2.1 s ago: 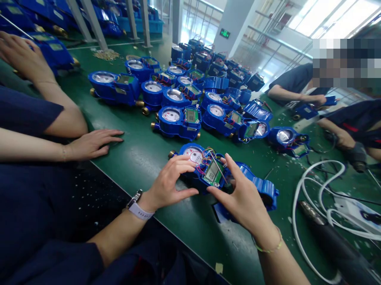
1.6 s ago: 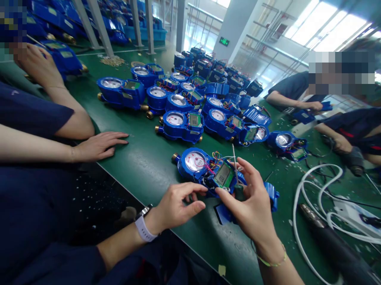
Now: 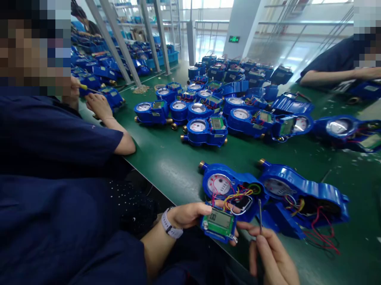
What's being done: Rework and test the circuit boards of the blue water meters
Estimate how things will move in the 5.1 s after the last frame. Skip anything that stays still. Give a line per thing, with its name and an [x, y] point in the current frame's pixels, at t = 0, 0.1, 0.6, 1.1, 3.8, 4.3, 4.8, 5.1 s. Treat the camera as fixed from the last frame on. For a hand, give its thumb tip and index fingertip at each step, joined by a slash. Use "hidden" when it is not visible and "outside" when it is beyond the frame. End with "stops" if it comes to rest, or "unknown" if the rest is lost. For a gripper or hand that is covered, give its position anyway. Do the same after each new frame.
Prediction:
green LCD circuit board in blue holder: [218, 222] [215, 224] [216, 233] [218, 236] [227, 241] [225, 243] stops
screwdriver with dark green handle: [261, 235] [260, 234] [274, 264] hidden hidden hidden outside outside
left hand: [212, 204]/[239, 212] [209, 201]/[236, 214] [213, 209]/[236, 220] [212, 206]/[237, 225] [211, 224]/[235, 225] [208, 227]/[234, 225] stops
right hand: [258, 233]/[249, 232] [257, 232]/[248, 230] [264, 260]/[259, 235] unknown

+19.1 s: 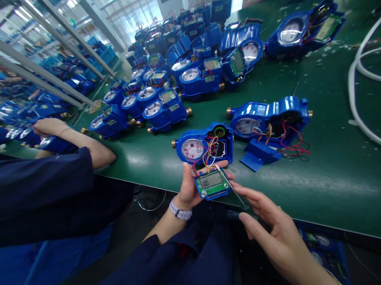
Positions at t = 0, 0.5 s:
right hand: [240, 209]/[231, 188] [262, 234]/[240, 211]

